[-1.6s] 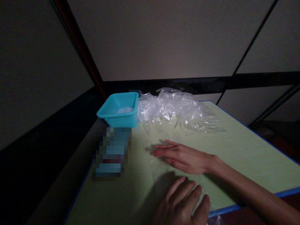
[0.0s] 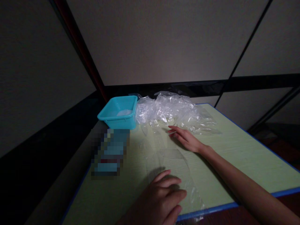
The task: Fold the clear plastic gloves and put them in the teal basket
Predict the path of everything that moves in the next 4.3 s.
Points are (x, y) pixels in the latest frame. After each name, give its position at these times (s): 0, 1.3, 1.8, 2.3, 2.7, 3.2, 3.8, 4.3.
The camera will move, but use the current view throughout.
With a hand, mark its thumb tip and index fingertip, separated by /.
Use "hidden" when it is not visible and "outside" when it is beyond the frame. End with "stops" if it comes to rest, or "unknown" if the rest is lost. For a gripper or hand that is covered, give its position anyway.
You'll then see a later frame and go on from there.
right hand: (175, 135)/(168, 127) (172, 127)/(169, 121) (174, 128)/(169, 125) (171, 141)/(161, 136) (175, 144)/(159, 137) (176, 146)/(159, 140) outside/(180, 172) (198, 224)/(180, 214)

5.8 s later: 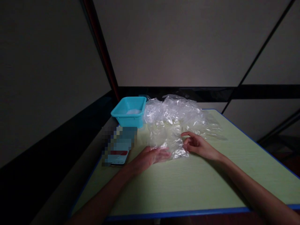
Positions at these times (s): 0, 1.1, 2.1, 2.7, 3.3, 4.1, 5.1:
clear plastic glove: (168, 145) (167, 147) (169, 157) (169, 159) (167, 156) stops
left hand: (163, 148)/(169, 151) (154, 143)/(157, 144) (153, 173)/(151, 149) (152, 163)/(148, 145) (164, 170)/(162, 152) (167, 202)/(167, 162) (154, 187)/(162, 170)
right hand: (184, 147)/(180, 137) (180, 147)/(180, 140) (189, 163)/(186, 149) (181, 141)/(178, 135) (168, 172)/(164, 151) (183, 191)/(178, 157) (196, 175)/(188, 172)

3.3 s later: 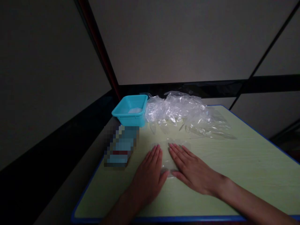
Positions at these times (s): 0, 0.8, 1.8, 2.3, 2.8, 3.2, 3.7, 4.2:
clear plastic glove: (167, 157) (167, 157) (167, 157) (169, 160) (172, 162) (171, 180) (173, 165) (175, 166)
left hand: (166, 170)/(165, 151) (170, 204)/(169, 164) (157, 189)/(164, 171) (156, 186)/(163, 168) (153, 164)/(154, 168) (152, 154)/(148, 161) (161, 141)/(159, 144) (156, 159)/(163, 150)
right hand: (171, 174)/(166, 151) (187, 194)/(181, 158) (201, 178)/(192, 174) (196, 170)/(192, 171) (195, 155)/(192, 159) (187, 151)/(189, 155) (189, 155)/(189, 153) (188, 151)/(179, 142)

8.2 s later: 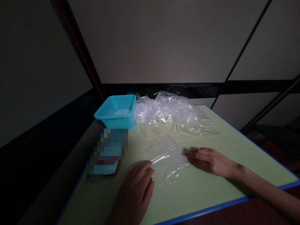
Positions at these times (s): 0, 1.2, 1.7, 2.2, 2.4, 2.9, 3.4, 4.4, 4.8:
left hand: (150, 180)/(156, 172) (198, 191)/(195, 181) (198, 188)/(194, 181) (196, 192)/(194, 182) (196, 192)/(194, 181) (153, 176)/(160, 164) (149, 176)/(156, 161) (148, 174)/(153, 158) (148, 175)/(153, 158)
right hand: (194, 162)/(184, 160) (187, 148)/(175, 146) (185, 146)/(175, 142) (180, 156)/(175, 141) (182, 159)/(175, 141) (198, 171)/(192, 168) (200, 186)/(195, 186) (194, 168)/(187, 168) (189, 164)/(183, 164)

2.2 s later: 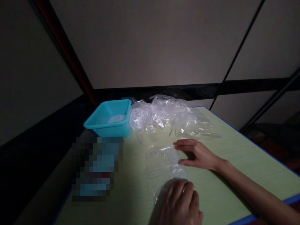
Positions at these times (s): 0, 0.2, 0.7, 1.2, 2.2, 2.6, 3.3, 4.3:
clear plastic glove: (165, 169) (165, 169) (165, 169) (168, 175) (164, 172) (164, 173) (165, 169) (163, 155)
left hand: (201, 209)/(197, 197) (201, 210)/(198, 196) (151, 194)/(158, 179) (147, 193)/(154, 175) (145, 191)/(150, 171) (145, 191)/(151, 172) (144, 190)/(148, 170) (148, 166)/(143, 146)
right hand: (181, 166)/(174, 149) (182, 170)/(174, 148) (202, 185)/(195, 180) (206, 204)/(199, 203) (197, 181)/(189, 180) (192, 177)/(185, 176) (188, 170)/(181, 168) (180, 148)/(178, 146)

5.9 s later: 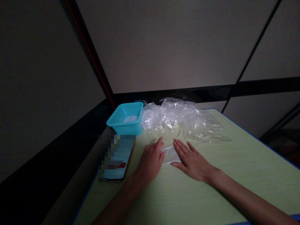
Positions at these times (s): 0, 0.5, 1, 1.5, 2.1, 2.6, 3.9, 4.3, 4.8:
left hand: (163, 151)/(164, 138) (164, 156)/(166, 142) (160, 156)/(162, 143) (196, 169)/(184, 146) (174, 164)/(165, 146) (165, 163)/(164, 144) (184, 183)/(185, 158) (185, 182)/(186, 157) (186, 183)/(188, 160)
right hand: (173, 165)/(173, 145) (172, 165)/(173, 144) (172, 165)/(173, 143) (177, 163)/(172, 148) (177, 158)/(174, 144) (186, 150)/(178, 138) (197, 156)/(188, 162) (199, 156)/(184, 158) (199, 157)/(185, 160)

